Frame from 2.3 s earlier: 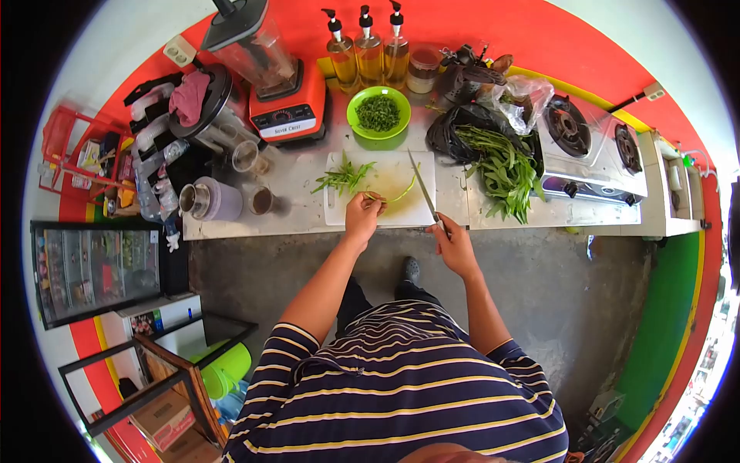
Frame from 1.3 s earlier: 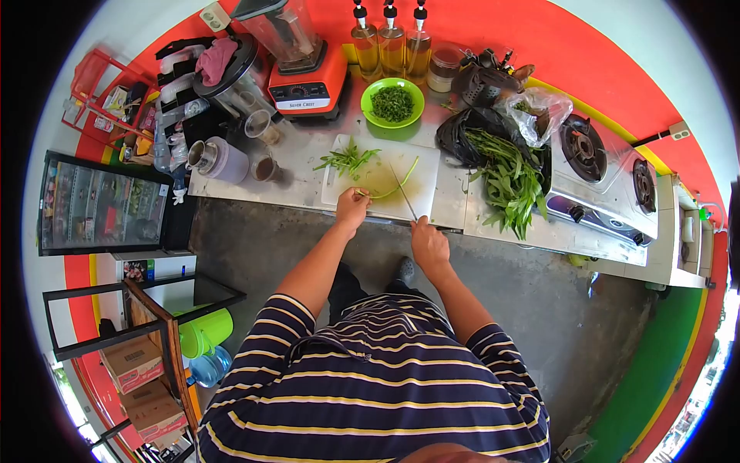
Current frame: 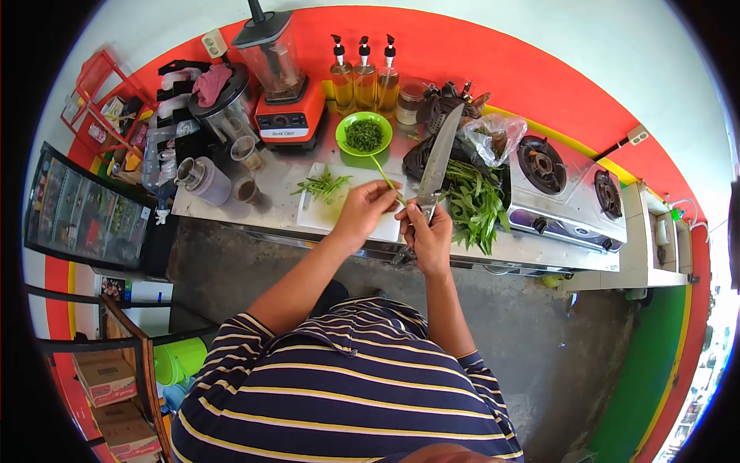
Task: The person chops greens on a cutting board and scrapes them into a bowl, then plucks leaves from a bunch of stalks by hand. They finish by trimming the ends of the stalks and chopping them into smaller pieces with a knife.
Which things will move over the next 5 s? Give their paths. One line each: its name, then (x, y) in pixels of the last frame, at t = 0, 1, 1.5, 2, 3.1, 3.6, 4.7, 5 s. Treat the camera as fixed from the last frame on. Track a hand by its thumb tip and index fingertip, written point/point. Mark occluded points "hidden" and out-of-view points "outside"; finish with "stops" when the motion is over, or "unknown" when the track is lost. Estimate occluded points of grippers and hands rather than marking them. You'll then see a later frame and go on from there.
kitchen knife: (438, 162) (370, 193) (362, 193) (360, 189) (358, 205) (359, 202) (365, 190) (363, 193)
long green stalk: (387, 179) (388, 159) (385, 159) (380, 162) (381, 180) (384, 183) stops
left hand: (393, 188)/(398, 184) (385, 177)/(390, 177) (378, 178)/(386, 177) (378, 181)/(384, 178) (381, 183)/(386, 186) (382, 187)/(391, 190) (384, 196)/(391, 191) (382, 194)/(389, 193)
right hand: (411, 202)/(407, 201) (405, 224)/(409, 192) (397, 226)/(400, 198) (397, 223)/(401, 193) (401, 234)/(402, 207) (399, 234)/(401, 206) (402, 224)/(406, 198) (400, 227)/(402, 201)

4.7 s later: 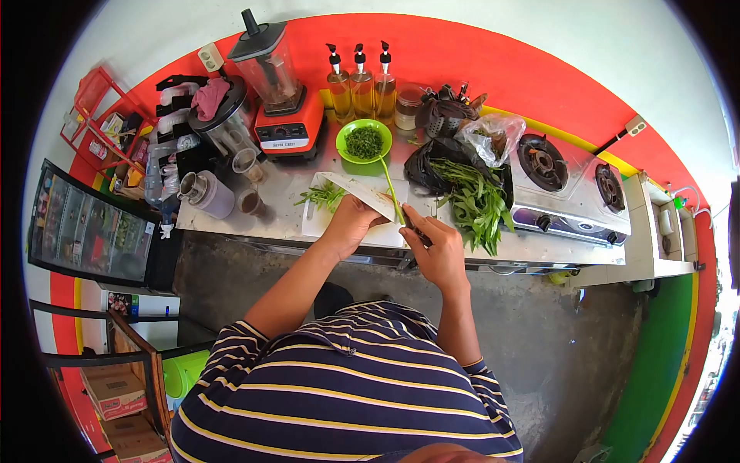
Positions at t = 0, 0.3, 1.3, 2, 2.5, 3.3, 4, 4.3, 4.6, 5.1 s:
kitchen knife: (368, 197) (366, 200) (359, 197) (359, 187) (352, 198) (380, 218) (462, 256) (461, 252) (417, 198) (382, 139)
long green stalk: (391, 188) (390, 192) (393, 201) (393, 199) (383, 199) (383, 199) (391, 201) (389, 207) (396, 200) (370, 196)
left hand: (387, 202)/(393, 197) (385, 200)/(392, 199) (389, 211)/(398, 209) (388, 213)/(395, 206) (360, 206)/(367, 203) (332, 201)/(329, 199) (386, 207)/(383, 204) (384, 213)/(382, 209) (388, 209)/(390, 205) (369, 205)/(372, 199)
right hand: (406, 229)/(409, 203) (404, 233)/(405, 206) (396, 230)/(394, 199) (398, 220)/(396, 192) (376, 226)/(374, 208) (392, 242)/(396, 232) (464, 277)/(465, 272) (460, 271)/(463, 262) (426, 233)/(428, 224) (377, 178)/(379, 184)

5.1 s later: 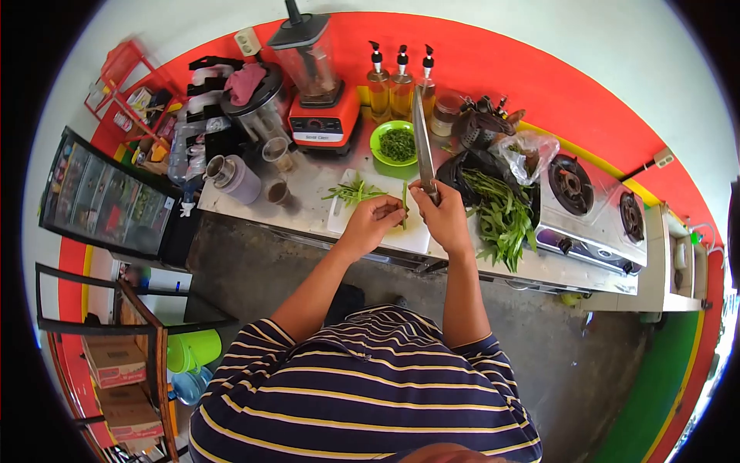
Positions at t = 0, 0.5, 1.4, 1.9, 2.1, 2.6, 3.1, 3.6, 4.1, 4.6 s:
kitchen knife: (423, 148) (372, 200) (380, 204) (384, 195) (387, 194) (387, 196) (381, 203) (380, 201) (377, 199) (380, 191)
long green stalk: (405, 203) (380, 168) (397, 171) (409, 178) (413, 177) (415, 180) (407, 185) (411, 194) (413, 199) (417, 205)
left hand: (403, 212)/(405, 206) (381, 180)/(386, 172) (396, 184)/(404, 175) (404, 186)/(411, 179) (407, 181)/(416, 176) (412, 165)/(418, 173) (408, 174)/(408, 183) (407, 179)/(411, 188) (411, 178)/(414, 186) (406, 173)/(416, 178)
right hand: (415, 187)/(415, 192) (411, 225)/(412, 198) (419, 228)/(420, 202) (421, 225)/(424, 197) (423, 224)/(428, 196) (424, 227)/(432, 198) (417, 230)/(426, 203) (417, 231)/(425, 204) (417, 227)/(424, 202) (418, 224)/(423, 196)

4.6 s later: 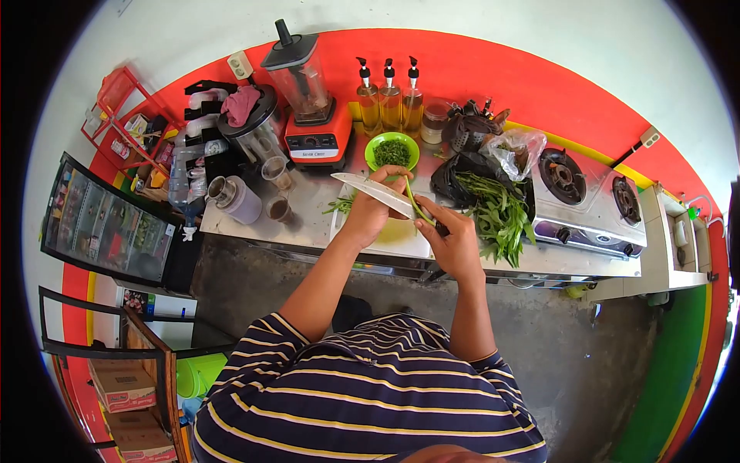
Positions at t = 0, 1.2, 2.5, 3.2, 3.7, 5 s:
kitchen knife: (379, 193) (394, 186) (403, 201) (412, 213) (417, 204) (406, 212)
long green stalk: (415, 204) (433, 218) hidden hidden hidden hidden
left hand: (402, 175)/(412, 180) (415, 207)/(427, 194) (361, 228)/(358, 230) (363, 226)/(361, 220) (386, 215)/(389, 205) (386, 220)/(396, 213)
right hand: (418, 221)/(420, 194) (426, 217)/(435, 185) (424, 231)/(428, 212) (413, 243)/(421, 234) (417, 226)/(422, 219) (403, 238)/(410, 247)

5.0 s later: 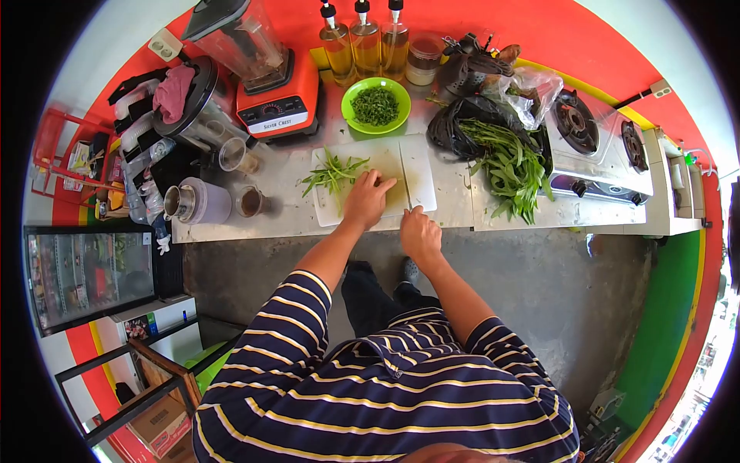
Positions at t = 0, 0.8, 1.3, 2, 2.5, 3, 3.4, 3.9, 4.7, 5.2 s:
kitchen knife: (405, 176) (401, 171) (401, 170) (399, 175) (397, 166) (394, 166) (393, 171) (391, 169) (390, 177) (390, 184)
left hand: (382, 190)/(393, 179) (383, 189)/(393, 179) (383, 189)/(393, 179) (382, 187)/(389, 177) (382, 186)/(387, 179) (382, 188)/(386, 183) (379, 189)/(385, 183) (378, 192)/(378, 185) (379, 195)/(379, 190) (378, 198)/(379, 191)
right hand: (406, 209)/(415, 217) (403, 203)/(414, 208) (403, 203)/(415, 206) (399, 207)/(411, 213) (398, 197)/(411, 202) (398, 196)/(410, 197) (398, 203)/(410, 206) (396, 200)/(408, 203) (394, 209)/(408, 209) (395, 217)/(409, 217)

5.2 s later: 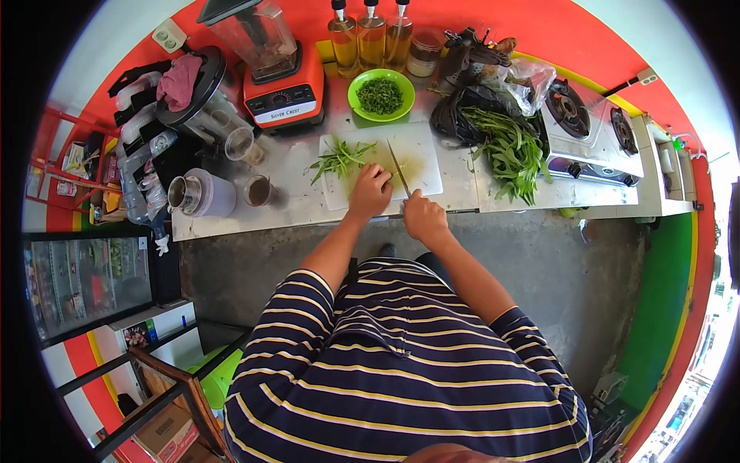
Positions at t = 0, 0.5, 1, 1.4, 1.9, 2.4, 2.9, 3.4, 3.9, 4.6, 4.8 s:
kitchen knife: (399, 169) (397, 170) (394, 167) (392, 166) (389, 167) (390, 172) (387, 177) (384, 171) (418, 159) (390, 168) (403, 159)
right hand: (405, 200)/(418, 200) (402, 202)/(416, 203) (401, 198)/(414, 198) (400, 196)/(412, 195) (400, 195)/(412, 192) (402, 203)/(412, 202) (401, 203)/(410, 202) (397, 200)/(409, 199) (424, 190)/(435, 192) (401, 197)/(413, 199) (410, 189)/(421, 191)

